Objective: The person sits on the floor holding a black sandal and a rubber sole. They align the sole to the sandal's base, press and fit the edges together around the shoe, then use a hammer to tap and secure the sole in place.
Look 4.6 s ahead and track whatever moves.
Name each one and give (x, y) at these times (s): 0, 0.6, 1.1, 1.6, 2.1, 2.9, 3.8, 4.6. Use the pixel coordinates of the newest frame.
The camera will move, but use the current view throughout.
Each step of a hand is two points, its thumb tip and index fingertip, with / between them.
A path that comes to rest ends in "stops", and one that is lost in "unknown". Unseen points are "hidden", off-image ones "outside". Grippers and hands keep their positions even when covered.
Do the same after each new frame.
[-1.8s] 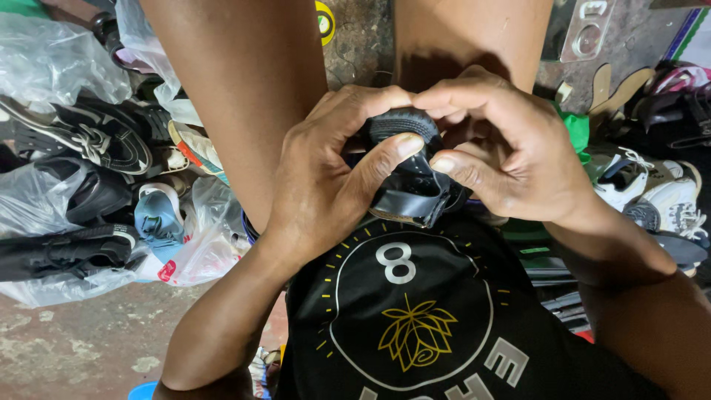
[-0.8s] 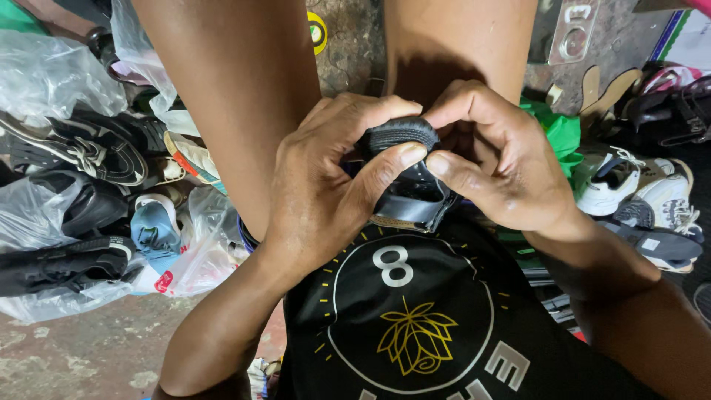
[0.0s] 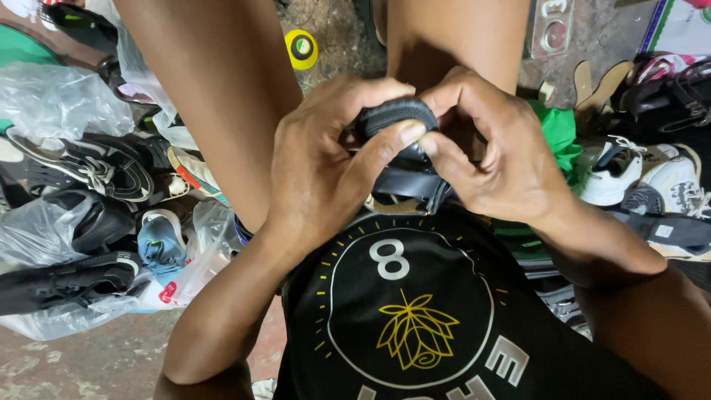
black sandal: (404, 158) (409, 146) (405, 131) (416, 117) (424, 119) (402, 142) (389, 147) (389, 133)
left hand: (408, 125)/(397, 99) (414, 117)/(408, 87) (417, 99)/(409, 68) (401, 68)/(408, 59) (400, 122)/(400, 57) (413, 127)/(399, 93) (391, 131)/(387, 101) (407, 129)/(391, 84)
right hand: (424, 142)/(422, 119) (438, 141)/(424, 114) (426, 121)/(417, 104) (432, 94)/(419, 71) (445, 91)/(430, 78) (423, 136)/(409, 112) (415, 149)/(411, 113) (426, 130)/(413, 93)

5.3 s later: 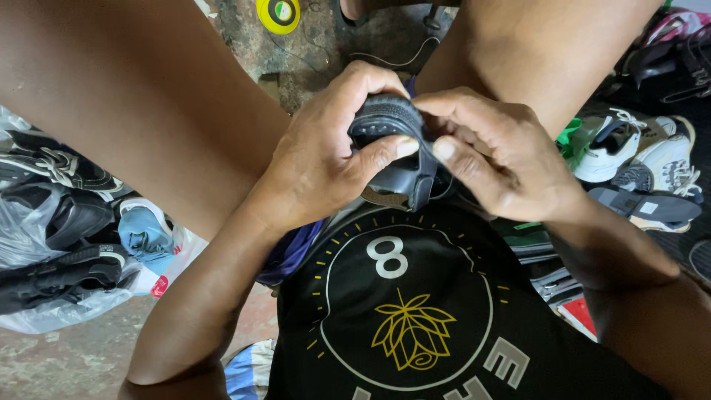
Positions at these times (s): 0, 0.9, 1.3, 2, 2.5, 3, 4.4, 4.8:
black sandal: (398, 153) (389, 156) (391, 159) (389, 150) (392, 145) (393, 145) (396, 149) (407, 132)
left hand: (410, 146)/(393, 98) (401, 164)/(387, 104) (400, 177)/(397, 113) (407, 170)/(393, 98) (414, 155)/(391, 94) (415, 146)/(392, 90) (400, 132)/(388, 93) (408, 92)/(401, 61)
right hand: (433, 151)/(413, 113) (413, 168)/(405, 128) (419, 168)/(407, 130) (424, 153)/(420, 109) (436, 142)/(421, 102) (419, 160)/(408, 107) (413, 136)/(416, 110) (414, 106)/(424, 94)

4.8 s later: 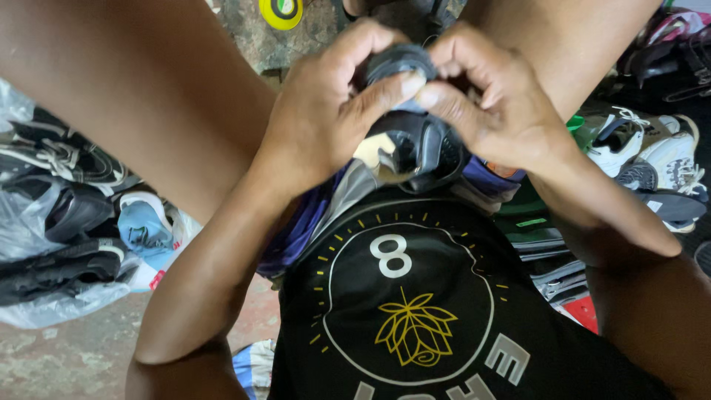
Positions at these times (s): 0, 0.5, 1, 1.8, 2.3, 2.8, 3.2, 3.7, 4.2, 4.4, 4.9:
black sandal: (411, 120) (455, 107) (429, 93) (416, 100) (431, 100) (437, 134) (427, 134) (421, 135) (425, 133) (425, 133) (422, 141)
left hand: (414, 76)/(406, 46) (428, 85)/outside (401, 64)/outside (370, 42)/(383, 29) (412, 80)/outside (403, 95)/(376, 6) (405, 99)/(375, 10) (410, 103)/(379, 25) (416, 109)/(386, 22) (415, 113)/(385, 25) (414, 123)/(391, 24)
right hand: (419, 94)/(429, 82) outside outside outside outside (540, 14)/(414, 20) (443, 117)/(422, 29) (435, 123)/(414, 36) (448, 121)/(418, 20) (450, 116)/(417, 4) (451, 126)/(414, 39)

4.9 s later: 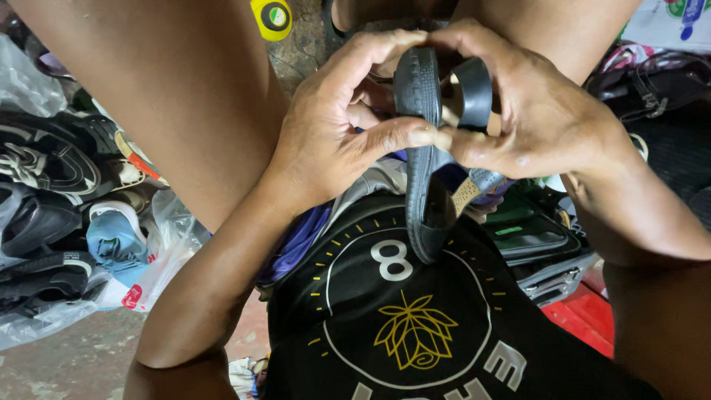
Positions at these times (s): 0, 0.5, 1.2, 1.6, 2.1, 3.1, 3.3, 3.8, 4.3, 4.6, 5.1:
black sandal: (433, 150) (420, 141) (430, 135) (429, 146) (416, 143) (421, 81) (416, 86) (392, 78) outside outside outside
left hand: (430, 132)/(410, 38) (406, 123)/(386, 41) (412, 131)/(402, 50) (415, 114)/(405, 70) (414, 126)/(388, 74) (398, 130)/outside (318, 65)/(374, 7) (403, 156)/(375, 59) outside outside outside
right hand: (459, 137)/(427, 54) (426, 129)/(416, 44) (450, 156)/(429, 126) (450, 159)/(432, 134) (435, 153)/(416, 131) (439, 120)/(455, 89) (438, 118)/(440, 92) (434, 111)/(409, 76) outside outside (443, 8)/outside

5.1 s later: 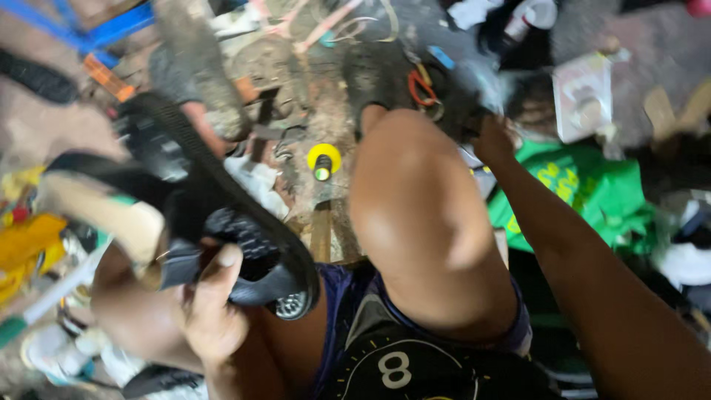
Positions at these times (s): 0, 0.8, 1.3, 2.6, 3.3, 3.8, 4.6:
black sandal: (200, 211) (312, 217) (326, 259) (363, 239) (379, 207) (382, 250) (363, 235)
wooden-handled hammer: hidden hidden (630, 316) (447, 198) (486, 175) (478, 195) (443, 192)
left hand: (232, 258)/(221, 245) (295, 248)/(295, 200) (314, 289)/(314, 244) (285, 317)/(305, 255) (275, 309)/(247, 267) (295, 313)/(280, 279) (327, 258)/(337, 224)
right hand: (466, 128)/(481, 102) (465, 109)/(469, 113) (584, 315)/(583, 287) (415, 134)/(421, 116) (494, 114)/(496, 94) (464, 185)/(457, 128) (410, 177)/(424, 150)

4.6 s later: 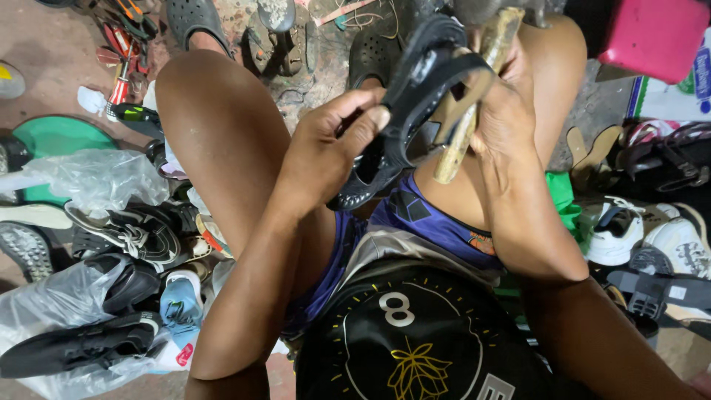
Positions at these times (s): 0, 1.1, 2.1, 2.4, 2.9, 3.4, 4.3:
black sandal: (409, 111) (444, 131) (393, 132) (392, 136) (412, 111) (333, 142) (327, 149)
wooden-handled hammer: (480, 80) (498, 65) (462, 97) (475, 101) (499, 92) (442, 114) hidden
left hand: (382, 115)/(389, 95) (420, 158)/(408, 110) (394, 129)/(388, 82) (366, 132)/(373, 119) (386, 134)/(385, 89) (303, 163)/(299, 109) (303, 169)/(295, 122)
right hand: (461, 57)/(474, 37) (473, 85)/(456, 55) (450, 73)/(448, 48) (452, 92)/(455, 54) (494, 65)/(491, 46) (424, 115)/(417, 90) (399, 80)/(371, 70)

